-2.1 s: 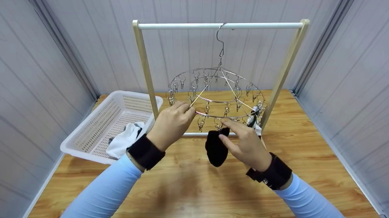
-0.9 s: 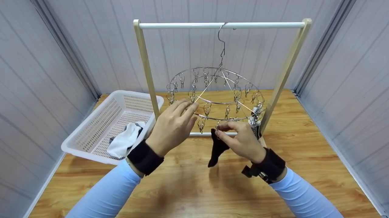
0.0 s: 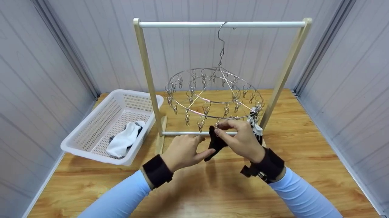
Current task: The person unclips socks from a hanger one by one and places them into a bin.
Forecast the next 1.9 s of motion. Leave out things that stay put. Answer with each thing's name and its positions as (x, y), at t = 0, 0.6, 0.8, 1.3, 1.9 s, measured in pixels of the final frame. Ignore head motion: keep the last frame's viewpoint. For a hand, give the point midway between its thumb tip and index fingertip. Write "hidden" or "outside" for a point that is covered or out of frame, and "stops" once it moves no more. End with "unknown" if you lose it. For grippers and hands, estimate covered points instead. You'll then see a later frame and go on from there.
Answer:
plain black sock: (216, 144) (215, 144) (214, 144) (210, 145) (183, 143)
left hand: (207, 145) (216, 142) (215, 142) (209, 144) (184, 143)

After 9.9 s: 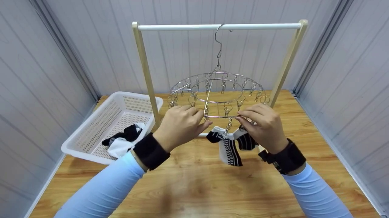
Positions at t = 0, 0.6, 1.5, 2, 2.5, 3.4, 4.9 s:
white sock with black checkered band: (226, 147) (226, 147) (226, 147) (226, 147) (226, 147) (226, 147) (206, 154)
left hand: (202, 120) (199, 118) (196, 116) (196, 112) (193, 119) (207, 143) (205, 151)
right hand: (235, 115) (234, 116) (220, 127) stops

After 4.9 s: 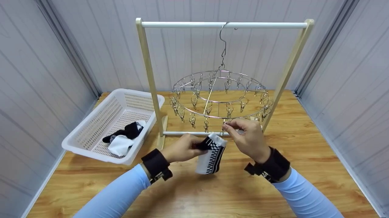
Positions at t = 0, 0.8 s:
white sock with black checkered band: (210, 154) (185, 147)
left hand: (206, 150) (180, 143)

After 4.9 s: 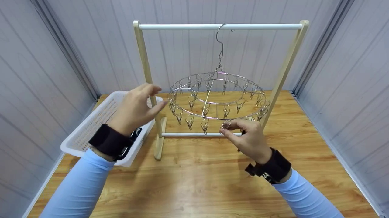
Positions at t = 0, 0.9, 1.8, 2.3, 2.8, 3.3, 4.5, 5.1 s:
left hand: (162, 96) (202, 118) (193, 111) (186, 109) (192, 110) (200, 109) (196, 110) (196, 112)
right hand: (220, 128) (219, 129) (243, 114) (250, 112) (247, 111) (244, 113) (224, 126) (220, 128)

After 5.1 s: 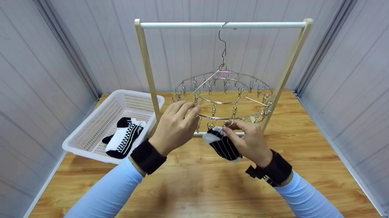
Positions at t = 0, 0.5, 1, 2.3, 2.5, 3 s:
black sock with white pinstripes: (224, 144) (224, 144) (224, 143) (213, 149) (206, 149) (187, 146)
left hand: (197, 111) (203, 140) (217, 145) (206, 147) (198, 150) (181, 145)

